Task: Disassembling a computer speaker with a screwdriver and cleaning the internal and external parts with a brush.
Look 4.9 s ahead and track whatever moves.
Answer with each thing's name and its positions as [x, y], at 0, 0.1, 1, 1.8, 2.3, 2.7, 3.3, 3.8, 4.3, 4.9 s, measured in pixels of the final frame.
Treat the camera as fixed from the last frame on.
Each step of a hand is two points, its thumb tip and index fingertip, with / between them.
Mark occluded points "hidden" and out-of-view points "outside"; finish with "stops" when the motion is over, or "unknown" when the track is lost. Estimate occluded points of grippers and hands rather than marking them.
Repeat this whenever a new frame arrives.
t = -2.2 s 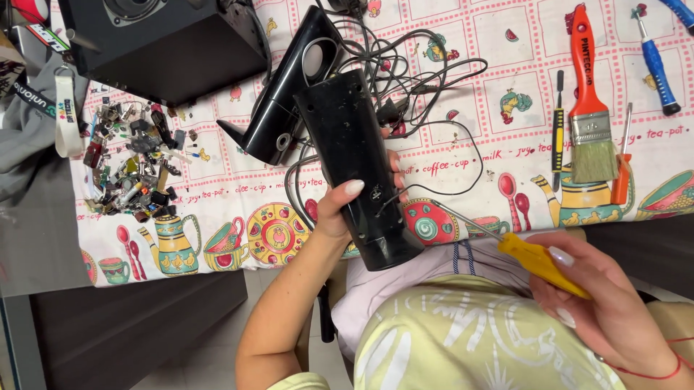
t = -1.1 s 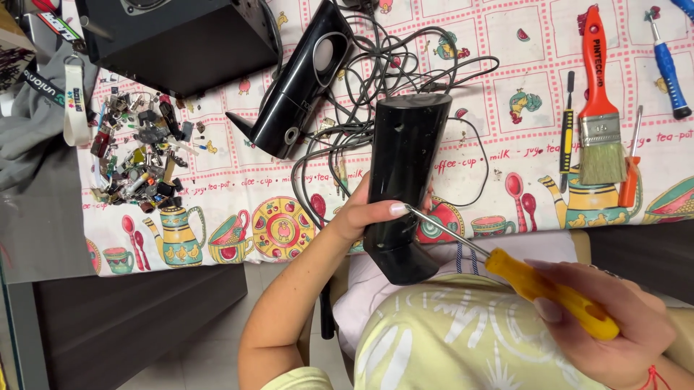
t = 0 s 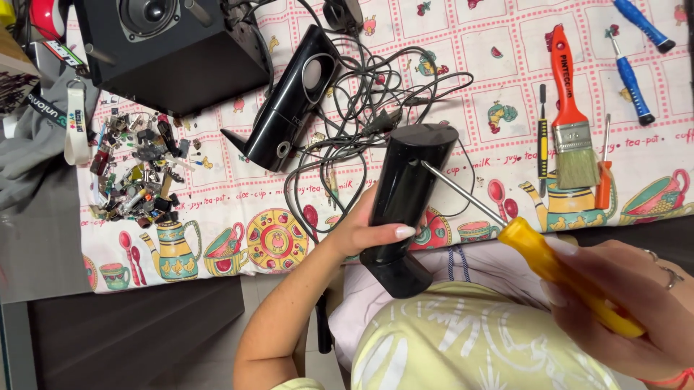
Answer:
black satellite speaker: [403, 204] [407, 204] [419, 203] [430, 204] [433, 206] [440, 205] [444, 210] [435, 206] [439, 205] [424, 211]
yellow-handled screwdriver: [525, 241] [528, 241] [546, 240] [548, 239] [543, 254] [550, 256] [558, 266] [556, 256] [556, 265] [552, 260]
left hand: [410, 231]/[418, 211] [413, 233]/[419, 195] [418, 240]/[415, 177] [420, 243]/[418, 176] [448, 236]/[448, 139] [448, 241]/[453, 172] [454, 245]/[457, 178] [445, 236]/[446, 174] [448, 240]/[452, 173] [434, 238]/[441, 176]
right hand: [549, 289]/[569, 243] [561, 301]/[571, 245] [583, 281]/[551, 254] [588, 252]/[548, 233] [558, 288]/[557, 245] [552, 273]/[567, 246] [590, 267]/[535, 255] [556, 273]/[581, 247] [583, 258]/[542, 246] [559, 281]/[557, 261]

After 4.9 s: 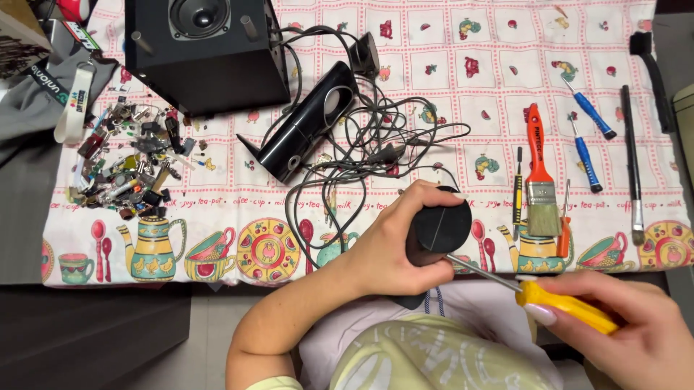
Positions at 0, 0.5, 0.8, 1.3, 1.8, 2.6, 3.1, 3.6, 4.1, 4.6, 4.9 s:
black satellite speaker: [436, 233] [438, 234] [430, 227] [432, 242] [444, 266] [371, 223] [373, 213] [416, 205] [464, 159] [476, 164] [481, 169]
yellow-handled screwdriver: [534, 295] [536, 311] [538, 287] [543, 309] [545, 331] [540, 308] [552, 265] [644, 176] [631, 179] stops
orange-handled paintbrush: [539, 173] [539, 173] [539, 173] [539, 173] [539, 173] [539, 173] [539, 173] [539, 173] [539, 173] [684, 136] [693, 81]
left hand: [441, 260]/[456, 203] [456, 265]/[461, 206] [437, 255]/[449, 195] [440, 272]/[454, 208] [453, 296]/[461, 229] [286, 161]/[351, 123] [295, 147]/[355, 114] [387, 187]/[404, 134] [471, 193]/[458, 114] [475, 202]/[467, 125] [477, 207]/[469, 129]
right hand: [539, 314]/[538, 296] [541, 299]/[507, 309] [560, 326]/[550, 284] [549, 330]/[538, 289] [556, 338]/[509, 354] [567, 323]/[515, 310] [563, 280]/[543, 261] [631, 196]/[652, 176] [548, 186]/[575, 165] [635, 136]/[667, 121] [575, 94]/[621, 73]

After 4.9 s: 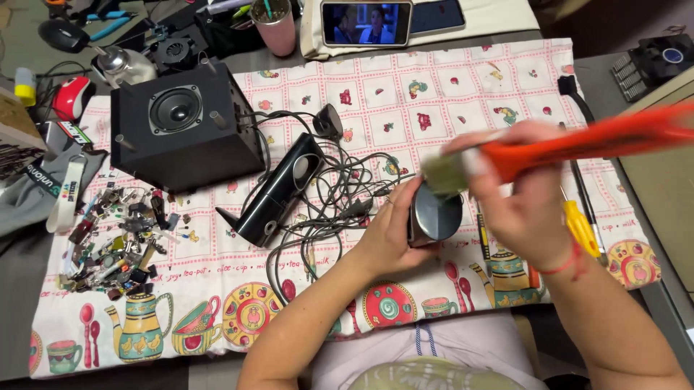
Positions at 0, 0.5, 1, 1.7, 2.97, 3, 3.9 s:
black satellite speaker: [434, 214] [435, 209] [434, 210] [433, 207] [384, 212] [383, 211] [380, 218]
orange-handled paintbrush: [548, 148] [570, 188] [528, 184] [547, 252] [462, 242] [461, 250] [483, 236]
left hand: [438, 248]/[417, 181] [443, 239]/[423, 180] [445, 243]/[423, 181] [442, 243]/[420, 179] [341, 164]/[408, 163] [343, 165]/[407, 164] [344, 164]/[414, 170]
right hand: [472, 160]/[499, 143] [518, 169]/[560, 168] [473, 193]/[489, 176] [493, 239]/[518, 231] [424, 220]/[410, 238] [421, 227]/[409, 245] [454, 214]/[439, 236]

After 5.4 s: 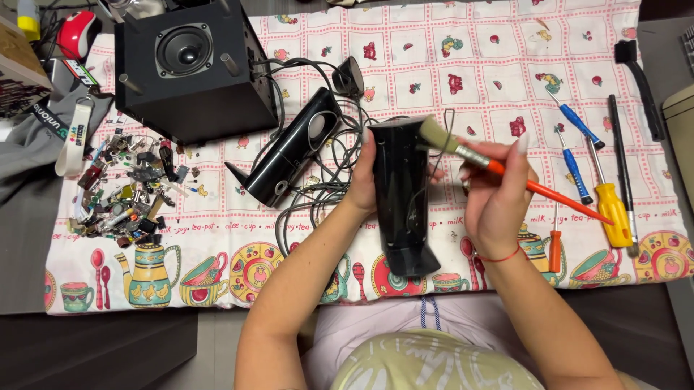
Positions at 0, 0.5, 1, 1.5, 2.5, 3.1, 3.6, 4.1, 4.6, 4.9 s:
black satellite speaker: [402, 195] [399, 185] [403, 193] [404, 186] [407, 185] [408, 180] [415, 202] [410, 177] [410, 181] [414, 184]
orange-handled paintbrush: [512, 174] [488, 239] [486, 280] [502, 263] [452, 301] [482, 271] [476, 222] [469, 277] [530, 278] [554, 274]
left hand: [367, 135]/[430, 149] [353, 126]/[427, 141] [362, 130]/[428, 143] [362, 134]/[420, 138] [369, 155]/[389, 114] [379, 157]/[388, 111] [374, 170]/[388, 110] [376, 159]/[386, 104] [378, 153]/[390, 104] [413, 159]/[390, 112]
right hand: [525, 142]/[475, 150] [464, 200]/[443, 215] [454, 245]/[458, 267] [469, 226]/[465, 238] [417, 285]/[434, 284] [445, 249]/[422, 244] [457, 209]/[420, 178] [454, 252]/[423, 238] [479, 237]/[456, 266] [530, 237]/[497, 273]

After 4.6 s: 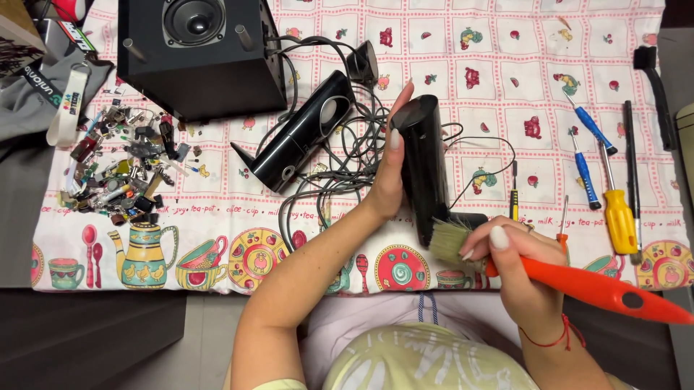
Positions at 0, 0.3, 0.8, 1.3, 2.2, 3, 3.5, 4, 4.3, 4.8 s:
black satellite speaker: [426, 169] [430, 173] [434, 167] [420, 176] [435, 180] [440, 184] [439, 184] [436, 169] [439, 190] [436, 174]
orange-handled paintbrush: [548, 274] [571, 272] [595, 249] [601, 248] [541, 240] [553, 221] [553, 216] [477, 266] [534, 202] [485, 258]
left hand: [398, 136]/[410, 87] [432, 145]/[410, 96] [417, 132]/[400, 105] [406, 120]/[390, 116] [421, 158]/[428, 85] [418, 156]/[443, 109] [410, 149]/[439, 110] [379, 128]/[440, 111] [392, 129]/[445, 108] [374, 142]/[446, 105]
right hand: [498, 230]/[469, 258] [550, 233]/[511, 268] [617, 221]/[577, 216] [621, 223]/[572, 212] [486, 223]/[502, 208] [498, 192]/[497, 192] [498, 185]/[497, 177] [444, 262]/[441, 233] [502, 183]/[499, 168] [458, 260]/[458, 230]

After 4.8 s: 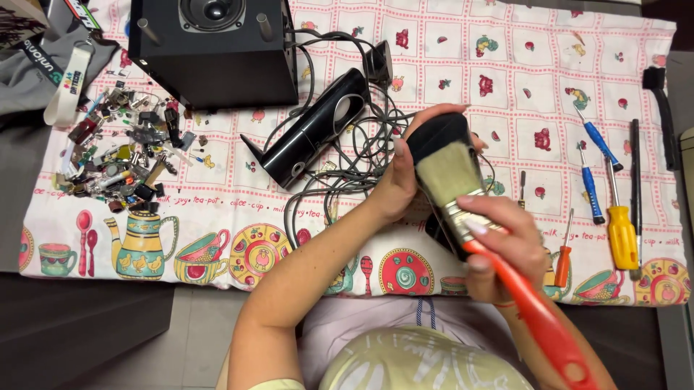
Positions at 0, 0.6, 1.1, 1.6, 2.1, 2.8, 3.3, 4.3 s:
black satellite speaker: [450, 179] [449, 174] [435, 183] [426, 191] [415, 179] [425, 182] [431, 177] [454, 175]
orange-handled paintbrush: [499, 265] [488, 293] [611, 242] [530, 204] [535, 264] [577, 298] [584, 280] [531, 304]
left hand: [391, 143]/[463, 110] [392, 117]/[447, 99] [375, 110]/[425, 104] [374, 111]/[434, 108] [363, 110]/[420, 104] [365, 110]/[416, 121] [368, 108]/[407, 113] [445, 141]/[413, 121]
right hand: [472, 266]/[471, 236] [455, 283]/[459, 260] [591, 229]/[580, 214] [487, 183]/[477, 177] [490, 236]/[482, 242] [538, 273]/[529, 254] [555, 272]/[538, 270] [499, 284]/[505, 286]

